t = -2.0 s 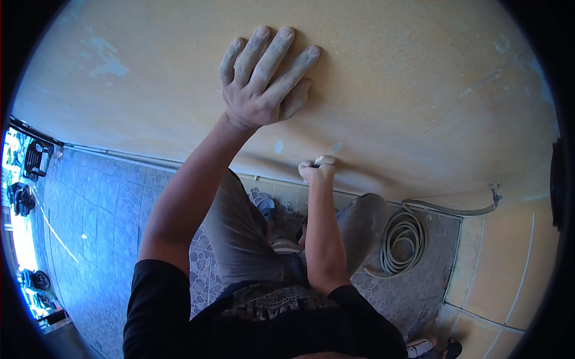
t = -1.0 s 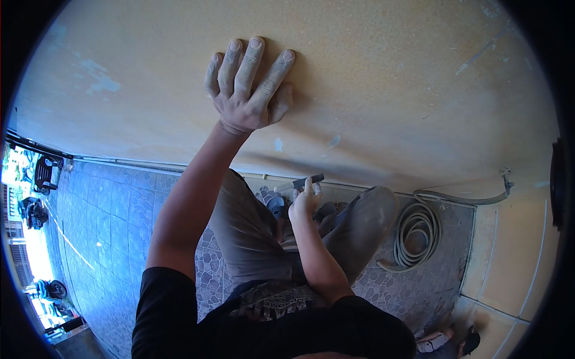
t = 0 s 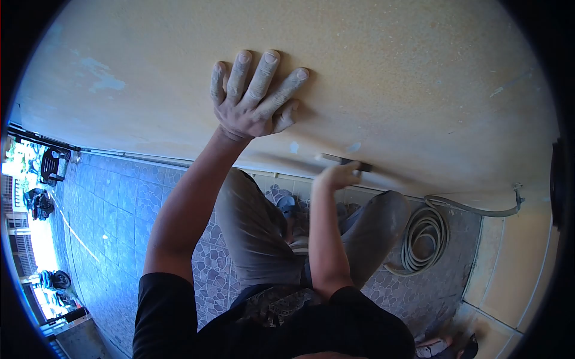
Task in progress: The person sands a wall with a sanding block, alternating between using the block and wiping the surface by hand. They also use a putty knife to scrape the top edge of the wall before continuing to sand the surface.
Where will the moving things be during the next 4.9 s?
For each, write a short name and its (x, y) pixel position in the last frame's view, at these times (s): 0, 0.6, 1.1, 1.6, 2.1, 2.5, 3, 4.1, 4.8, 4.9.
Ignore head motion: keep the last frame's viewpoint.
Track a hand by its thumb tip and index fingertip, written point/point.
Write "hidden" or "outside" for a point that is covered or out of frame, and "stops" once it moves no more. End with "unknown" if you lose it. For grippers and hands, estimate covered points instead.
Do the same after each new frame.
wooden sanding block wrapped in dark sandpaper: (347, 162) (325, 159) (348, 165) (323, 158) (318, 159) (325, 161) (334, 157) (325, 156) (391, 180) (392, 179)
right hand: (352, 162)/(351, 167) (343, 161)/(339, 163) (351, 164)/(349, 168) (340, 158)/(342, 165) (335, 159)/(338, 164) (340, 159)/(333, 162) (345, 158)/(340, 161) (338, 156)/(340, 163) (405, 179)/(404, 171) (404, 179)/(405, 171)

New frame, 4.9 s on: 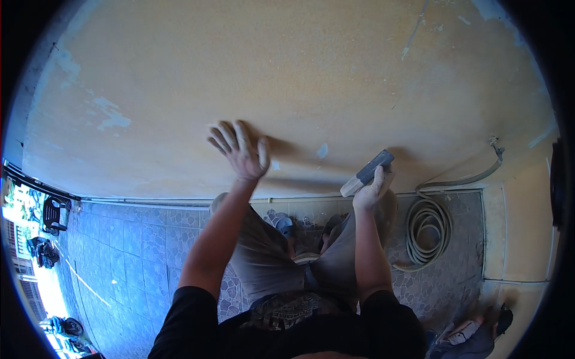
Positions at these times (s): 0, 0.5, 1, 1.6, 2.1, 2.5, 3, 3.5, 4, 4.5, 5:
wooden sanding block wrapped in dark sandpaper: (368, 172) (352, 176) (350, 176) (427, 89) (414, 68) (354, 114) (363, 120) (361, 92) (355, 82) (415, 68) (407, 61)
left hand: (265, 141)/(238, 119) (308, 185)/(320, 167) (294, 147)/(304, 123) unknown
right hand: (379, 169)/(379, 163) (359, 173)/(365, 168) (358, 172)/(364, 167) (419, 98)/(439, 85) (392, 86)/(435, 56) (335, 137)/(378, 94) (332, 130)/(380, 100) (344, 121)/(371, 92) (344, 102)/(360, 81) (399, 64)/(415, 58) (401, 50)/(416, 33)

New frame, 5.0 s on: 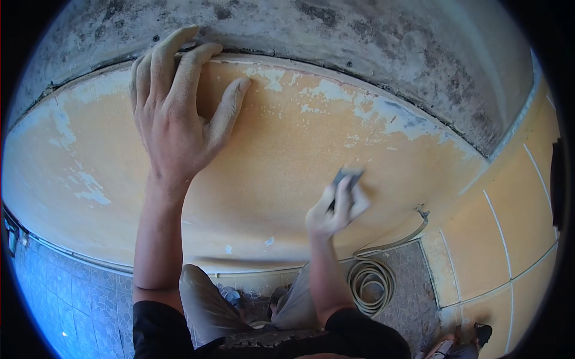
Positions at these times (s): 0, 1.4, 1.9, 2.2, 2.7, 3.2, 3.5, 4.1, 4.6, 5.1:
wooden sanding block wrapped in dark sandpaper: (342, 187) (323, 161) (301, 173) (324, 46) (292, 61) (364, 99) (321, 194) (372, 153) (338, 135) (294, 70)
left hand: (233, 80)/(214, 47) (225, 91)/(209, 49) (224, 94)/(208, 48) (224, 96)/(209, 50) (196, 109)/(207, 51) (187, 115)/(210, 52) (190, 110)/(212, 55) (193, 110)/(216, 55) (195, 109)/(209, 55) (190, 111)/(208, 52)
right hand: (340, 176)/(353, 166) (314, 149)/(329, 135) (292, 158)/(303, 145) (294, 63)/(314, 34) (266, 80)/(281, 49) (334, 108)/(360, 91) (317, 188)/(329, 180) (356, 153)/(372, 140) (309, 132)/(330, 117) (268, 84)/(281, 55)

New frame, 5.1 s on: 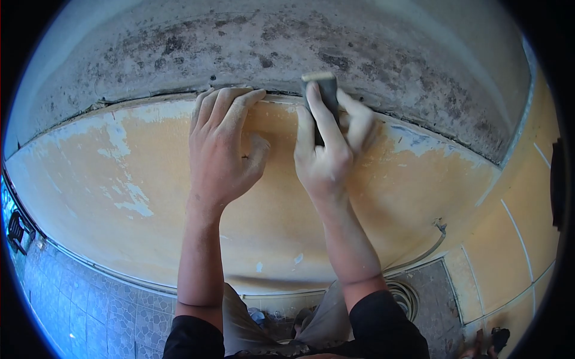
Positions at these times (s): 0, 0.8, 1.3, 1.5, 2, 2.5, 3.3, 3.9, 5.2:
wooden sanding block wrapped in dark sandpaper: (321, 108) (407, 141) (433, 155) (378, 157) (336, 216) (330, 265) (338, 117) (324, 145) (324, 132)
left hand: (245, 137)/(259, 94) (247, 134)/(261, 97) (237, 122)/(259, 93) (238, 122)/(259, 95) (248, 142)/(260, 107) (319, 252)/(331, 216) (341, 131)/(354, 110) (323, 144)/(336, 120) (333, 150)/(354, 122)
right hand: (302, 118)/(312, 97) (389, 129)/(404, 114) (419, 147)/(434, 139) (375, 160)/(385, 145) (326, 225)/(334, 208) (347, 240)/(320, 240) (407, 136)/(401, 116) (415, 141)/(406, 109) (421, 143)/(399, 117)

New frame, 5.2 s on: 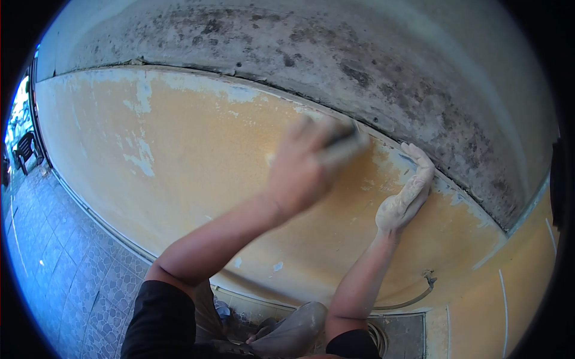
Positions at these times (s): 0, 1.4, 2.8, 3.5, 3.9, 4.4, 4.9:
wooden sanding block wrapped in dark sandpaper: (328, 141) (275, 138) (209, 81) (242, 100) (306, 96) (329, 175) (322, 192)
left hand: (333, 161)/(360, 137) (276, 140)/(287, 110) (234, 92)/(227, 66) (271, 120)/(271, 89) (324, 133)/(339, 106) (337, 180)/(361, 159) (331, 201)/(356, 186)
right hand: (424, 175)/(410, 147) (437, 178)/(435, 153) (435, 174)/(435, 155) (434, 173)/(435, 156) stops

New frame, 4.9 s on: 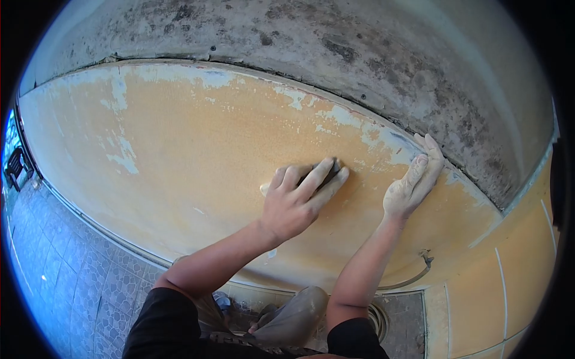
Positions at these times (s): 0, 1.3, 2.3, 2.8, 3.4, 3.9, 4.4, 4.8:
wooden sanding block wrapped in dark sandpaper: (310, 176) (298, 185) (341, 126) (352, 136) (304, 206) (289, 198) (256, 138) (267, 162)
left hand: (320, 184)/(346, 167) (307, 188)/(330, 172) (353, 162)/(386, 134) (361, 188)/(386, 168) (312, 217)/(340, 208) (294, 204)/(320, 193) (263, 158)/(287, 137) (274, 178)/(300, 161)
right hand: (425, 155)/(428, 137) (426, 156)/(426, 138) (429, 160)/(427, 138) (437, 172)/(428, 138) (437, 171)/(428, 138) stops

